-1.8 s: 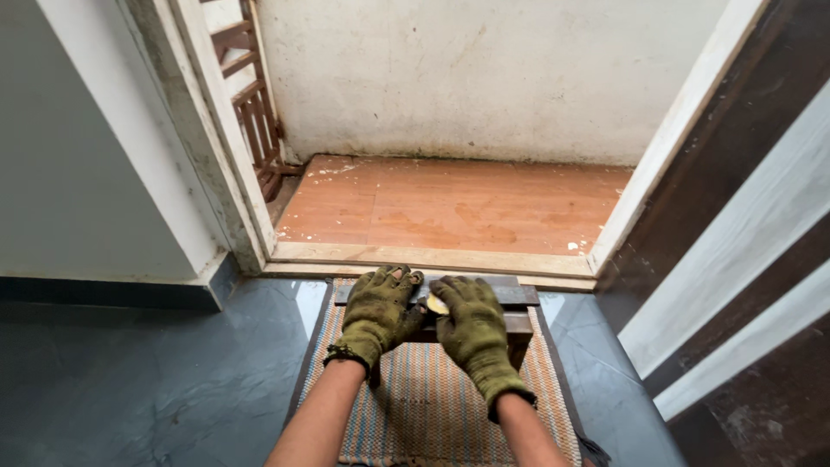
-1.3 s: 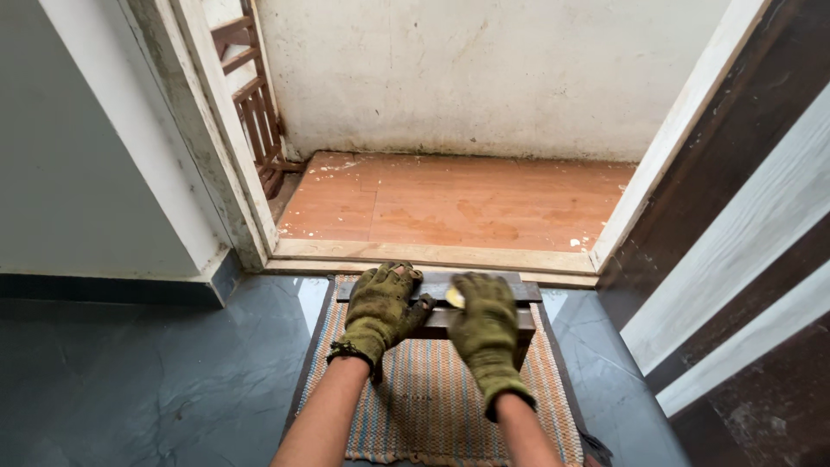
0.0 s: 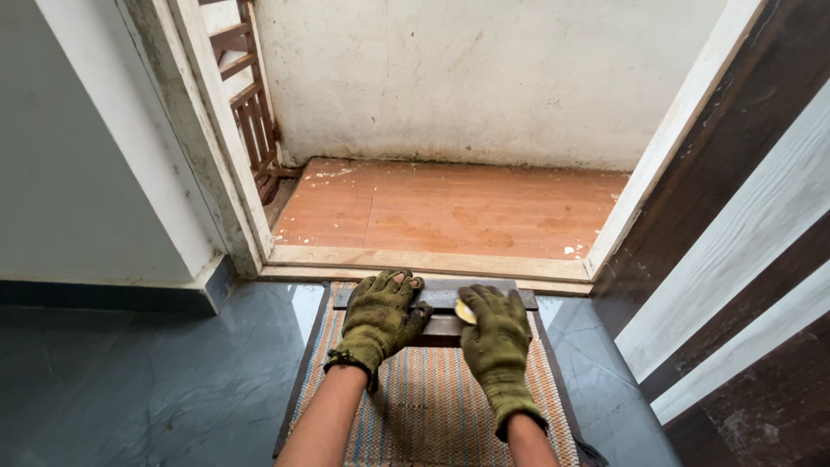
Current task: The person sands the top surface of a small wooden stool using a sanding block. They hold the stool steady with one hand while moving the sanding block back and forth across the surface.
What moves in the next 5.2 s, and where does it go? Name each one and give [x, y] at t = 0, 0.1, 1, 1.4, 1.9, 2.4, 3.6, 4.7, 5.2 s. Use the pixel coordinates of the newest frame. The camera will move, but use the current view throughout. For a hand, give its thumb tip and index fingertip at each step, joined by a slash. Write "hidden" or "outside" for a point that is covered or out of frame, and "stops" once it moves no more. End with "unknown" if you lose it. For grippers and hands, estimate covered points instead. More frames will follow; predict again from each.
round yellow sanding pad: [466, 311] [493, 307] [456, 319] [467, 321] [499, 315] [484, 314] [507, 296] [499, 307] [488, 308]
left hand: [426, 306]/[414, 281] [427, 305]/[415, 281] [425, 307]/[414, 280] [428, 308]/[416, 285] [426, 306]/[415, 285] [425, 305]/[414, 283] [421, 303]/[414, 282] [387, 285]/[365, 278] [381, 282]/[373, 281]
right hand: [475, 317]/[465, 289] [495, 313]/[493, 288] [465, 322]/[460, 296] [475, 322]/[472, 297] [498, 319]/[494, 294] [486, 318]/[484, 294] [510, 303]/[515, 283] [503, 313]/[499, 292] [498, 314]/[487, 291]

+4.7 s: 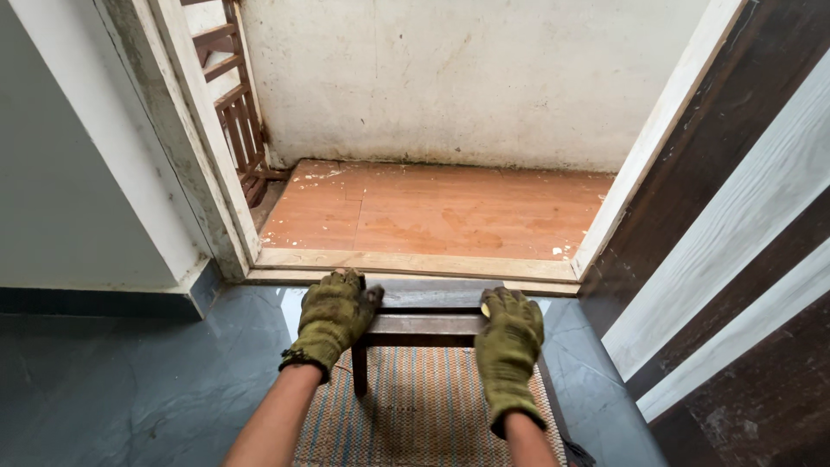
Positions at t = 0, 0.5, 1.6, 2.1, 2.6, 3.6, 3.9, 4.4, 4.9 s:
round yellow sanding pad: [486, 310] [476, 311] [467, 310] [452, 328] [425, 333] [423, 331] [460, 323] [442, 331] [430, 332]
right hand: [491, 316]/[487, 295] [486, 317]/[475, 294] [473, 313]/[463, 296] [469, 333]/[459, 306] [445, 340]/[427, 311] [439, 335]/[423, 314] [472, 318]/[461, 311] [455, 334]/[443, 310] [445, 338]/[431, 312]

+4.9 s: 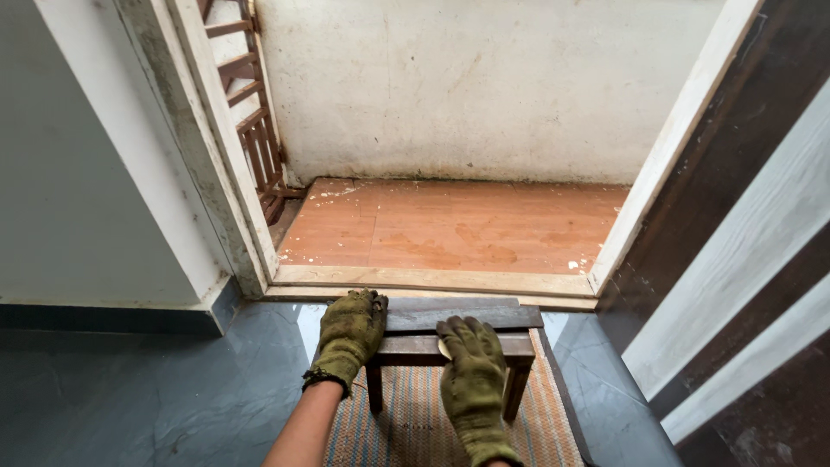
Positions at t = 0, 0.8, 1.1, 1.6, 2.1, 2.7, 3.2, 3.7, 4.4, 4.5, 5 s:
round yellow sanding pad: [445, 348] [475, 345] [534, 329] [509, 323] [512, 322] [509, 320] [524, 322] [497, 324] [452, 329] [419, 339] [427, 335]
right hand: [459, 353]/[445, 327] [490, 357]/[483, 327] [539, 328]/[535, 312] [520, 334]/[512, 311] [518, 329]/[517, 305] [515, 330]/[510, 308] [527, 330]/[524, 309] [507, 326]/[493, 304] [455, 324]/[456, 320] [432, 335]/[421, 315] [440, 330]/[440, 309]

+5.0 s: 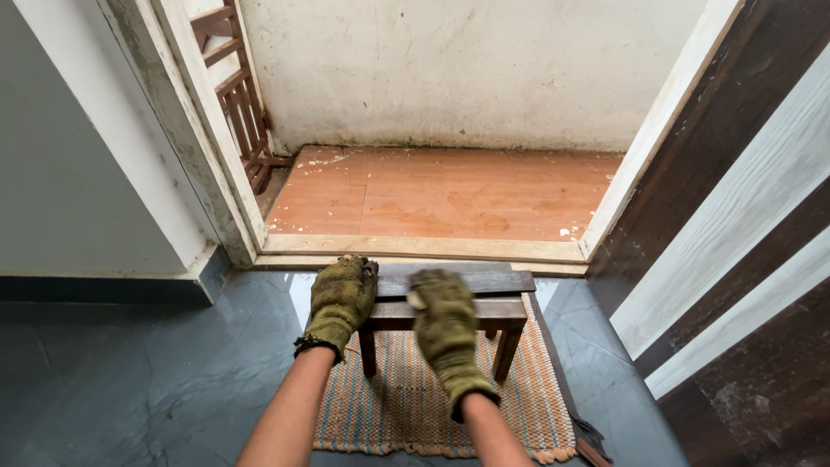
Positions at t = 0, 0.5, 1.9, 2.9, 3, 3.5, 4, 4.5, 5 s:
round yellow sanding pad: [416, 300] [443, 294] [492, 288] [457, 293] [505, 288] [500, 294] [518, 290] [494, 298] [483, 292]
right hand: [429, 295]/[429, 274] [444, 292]/[445, 278] [490, 295]/[485, 273] [457, 295]/[452, 275] [500, 294]/[494, 275] [498, 298]/[494, 280] [523, 294]/[512, 277] [511, 303]/[490, 277] [500, 299]/[475, 273]

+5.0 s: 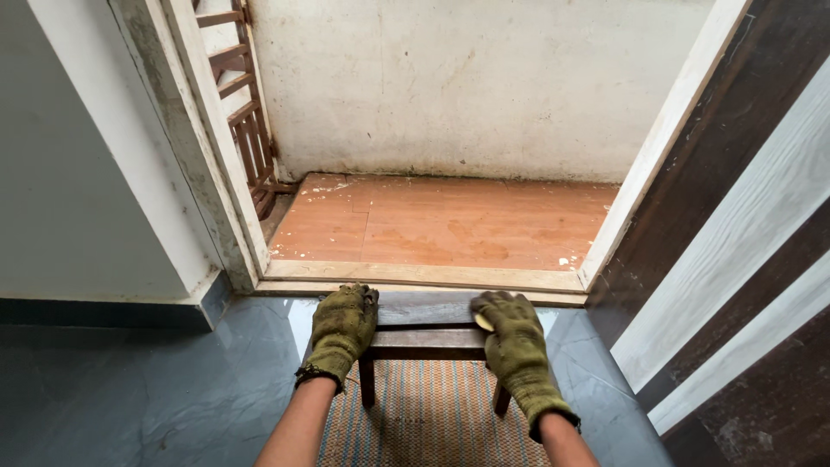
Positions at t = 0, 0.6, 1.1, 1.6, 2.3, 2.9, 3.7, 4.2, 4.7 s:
round yellow sanding pad: [485, 320] [480, 322] [449, 342] [459, 337] [457, 318] [435, 326] [507, 305] [480, 323] [474, 324]
right hand: [502, 328]/[478, 302] [498, 332]/[473, 308] [469, 347]/[453, 317] [475, 340]/[467, 312] [450, 328]/[454, 298] [431, 333]/[432, 303] [489, 306]/[517, 289] [484, 328]/[488, 299] [464, 312]/[490, 297]

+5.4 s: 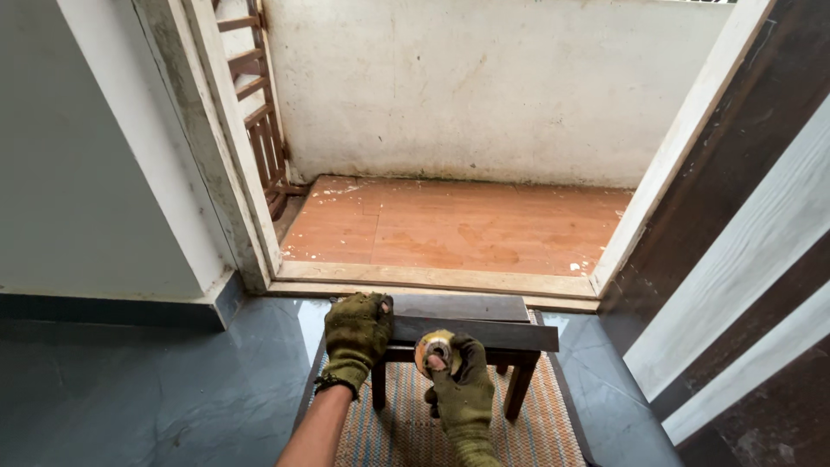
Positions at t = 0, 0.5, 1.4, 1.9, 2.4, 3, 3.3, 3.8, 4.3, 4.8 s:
round yellow sanding pad: [437, 353] [487, 363] [473, 361] [499, 365] [483, 366] [495, 355] [502, 355] [469, 356] [452, 361] [497, 356]
right hand: [434, 357]/[457, 343] [488, 360]/[506, 353] [478, 357]/[493, 349] [493, 354]/[506, 350] [471, 361]/[484, 353] [486, 350]/[496, 348] [503, 350]/[508, 350] [473, 353]/[485, 349] [476, 352]/[489, 345] [501, 352]/[509, 349]

